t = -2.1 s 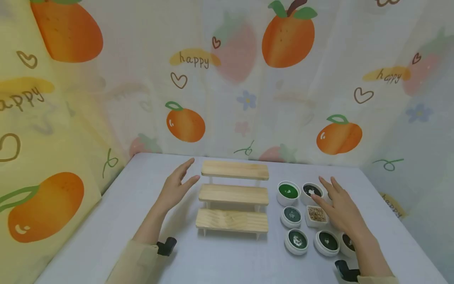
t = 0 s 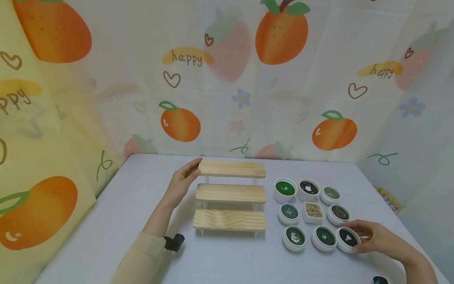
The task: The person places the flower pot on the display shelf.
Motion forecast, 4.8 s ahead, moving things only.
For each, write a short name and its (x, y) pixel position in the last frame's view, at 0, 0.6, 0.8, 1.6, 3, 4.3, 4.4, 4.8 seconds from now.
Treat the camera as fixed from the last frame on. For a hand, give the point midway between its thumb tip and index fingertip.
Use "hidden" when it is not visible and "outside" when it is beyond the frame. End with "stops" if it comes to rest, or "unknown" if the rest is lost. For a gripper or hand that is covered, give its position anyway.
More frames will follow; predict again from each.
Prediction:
white round pot with near-black filling: (348, 239) (351, 239) (354, 236) (324, 205) (230, 161) (211, 160) stops
right hand: (342, 235) (344, 234) (346, 231) (316, 203) (225, 160) (205, 159) stops

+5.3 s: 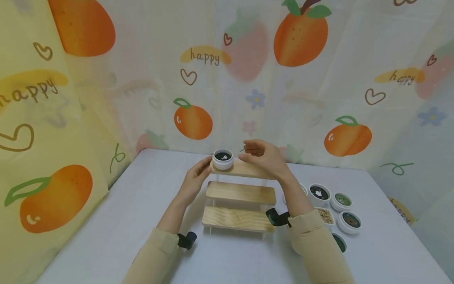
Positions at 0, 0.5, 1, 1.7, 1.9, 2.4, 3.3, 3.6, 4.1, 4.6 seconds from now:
right hand: (237, 149) (277, 165) (309, 190) (329, 214) (333, 219) (334, 230) (331, 238) stops

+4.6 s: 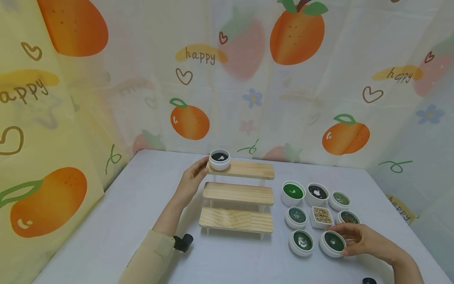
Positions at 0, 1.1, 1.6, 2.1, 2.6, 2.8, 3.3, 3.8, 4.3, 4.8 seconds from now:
white round pot with dark green filling: (333, 244) (331, 231) (321, 217) (309, 203) (303, 191) (299, 185) (287, 177) (273, 171) (259, 165) (248, 162)
right hand: (329, 238) (327, 225) (319, 213) (306, 200) (299, 188) (296, 183) (284, 176) (270, 170) (256, 165) (246, 160)

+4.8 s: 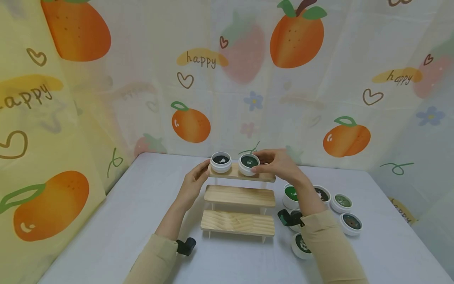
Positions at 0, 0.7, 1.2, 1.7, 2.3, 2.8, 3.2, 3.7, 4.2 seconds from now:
right hand: (247, 162) (244, 161) (243, 161) (243, 161) (256, 160) (269, 167) (282, 177) (296, 191) (303, 208)

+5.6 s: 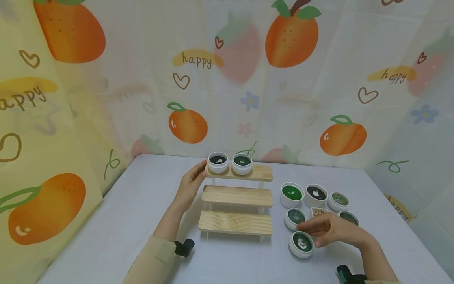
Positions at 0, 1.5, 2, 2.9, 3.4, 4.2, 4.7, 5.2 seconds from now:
white round pot with white-speckled green filling: (302, 244) (302, 244) (301, 244) (301, 244) (301, 234) (296, 208) (289, 193) (280, 173)
right hand: (301, 234) (298, 239) (298, 240) (298, 238) (298, 230) (293, 205) (286, 190) (277, 171)

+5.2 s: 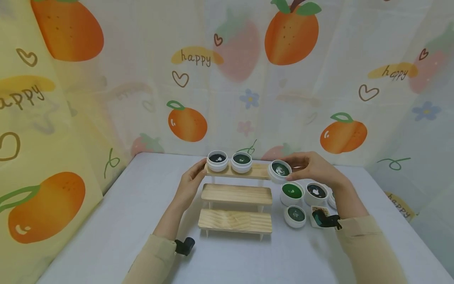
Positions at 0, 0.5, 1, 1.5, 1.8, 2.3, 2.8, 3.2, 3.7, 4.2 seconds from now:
white round pot with white-speckled green filling: (279, 171) (270, 164) (266, 162) stops
right hand: (277, 170) (266, 163) (263, 161) (262, 160) (262, 160) (268, 159) (289, 168) (313, 179) (346, 193) (354, 202)

